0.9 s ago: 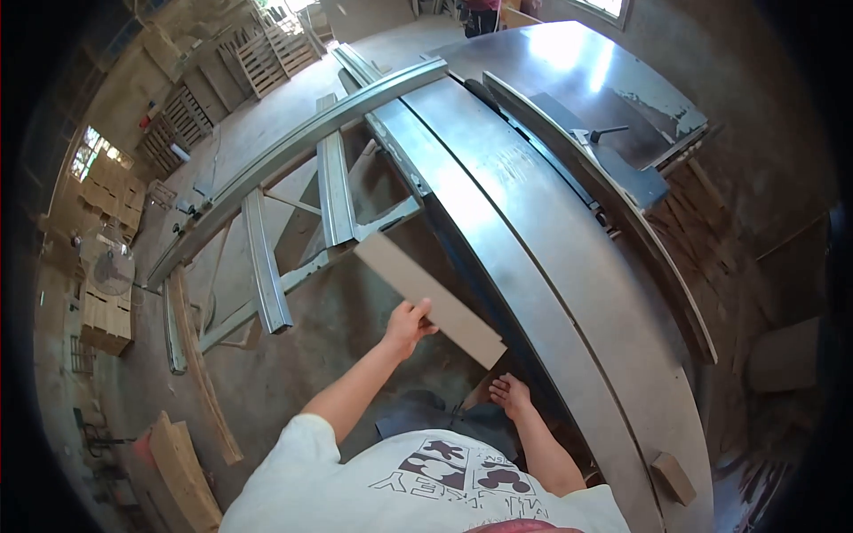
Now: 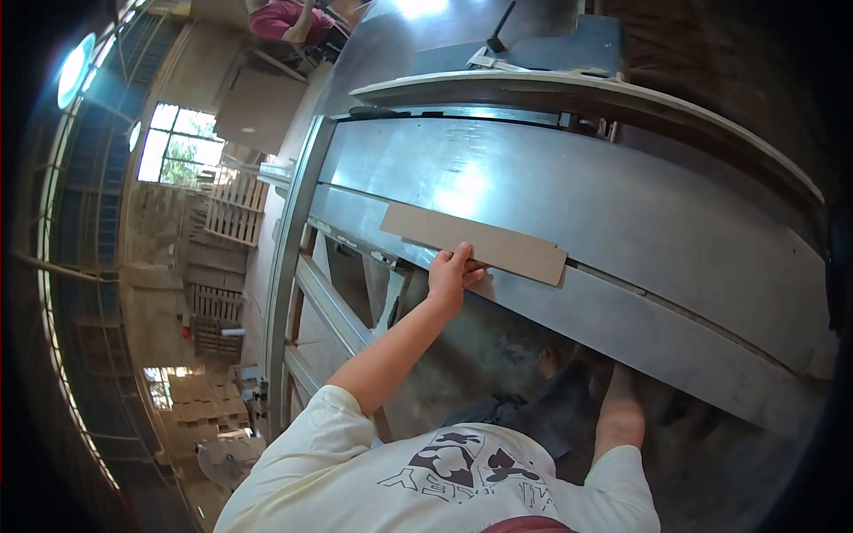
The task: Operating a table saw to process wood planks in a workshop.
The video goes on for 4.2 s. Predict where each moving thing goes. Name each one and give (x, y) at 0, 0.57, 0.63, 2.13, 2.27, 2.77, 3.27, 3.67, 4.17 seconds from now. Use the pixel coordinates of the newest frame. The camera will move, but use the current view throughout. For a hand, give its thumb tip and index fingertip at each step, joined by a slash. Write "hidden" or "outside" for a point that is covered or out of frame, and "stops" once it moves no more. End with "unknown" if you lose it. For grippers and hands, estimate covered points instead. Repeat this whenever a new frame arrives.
narrow brown MDF board: (473, 244) (472, 247) (472, 247) (487, 138) (488, 128) (475, 119) (457, 121) (465, 120) (473, 184)
left hand: (464, 244)/(466, 251) (466, 247)/(469, 255) (466, 248)/(470, 256) (469, 166)/(464, 163) (464, 155)/(444, 143) (469, 140)/(448, 128) (450, 139)/(432, 127) (458, 144)/(440, 129) (412, 150)/(425, 152)
right hand: (597, 363)/(589, 361) (615, 368)/(606, 369) (618, 367)/(609, 368) (557, 151)/(553, 157) (555, 138)/(553, 145) (552, 126)/(555, 133) (525, 121)/(530, 128) (535, 124)/(541, 131) (589, 210)/(583, 218)

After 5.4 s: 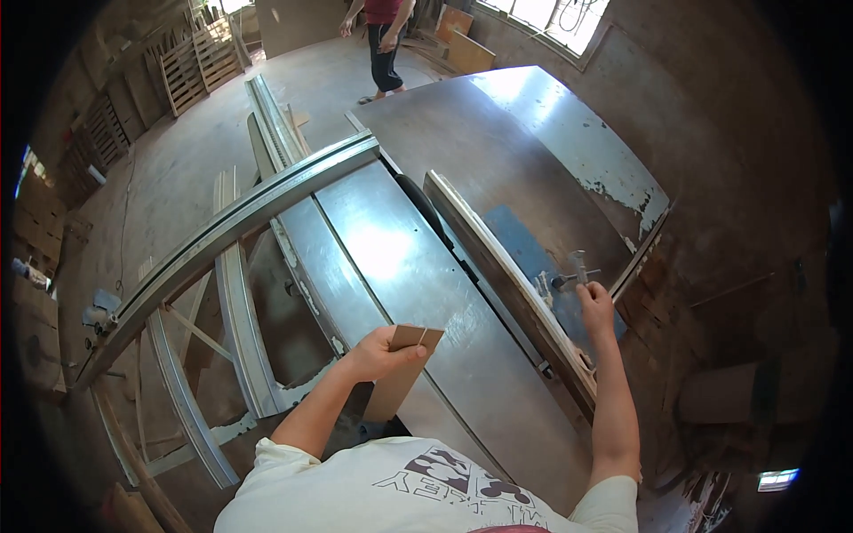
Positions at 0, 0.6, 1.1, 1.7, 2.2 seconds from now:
narrow brown MDF board: (399, 376) (387, 471) (325, 483) (259, 501) outside
silver vernier caliper: (581, 270) (469, 405) (430, 467) (313, 477) (229, 468)
left hand: (425, 356)/(430, 347) (443, 453)/(449, 442) (363, 474)/(369, 465) (263, 481)/(266, 470) outside/(205, 529)
right hand: (581, 295)/(581, 299) (473, 421)/(472, 430) (401, 441)/(403, 452) (293, 446)/(310, 451) (248, 492)/(250, 484)

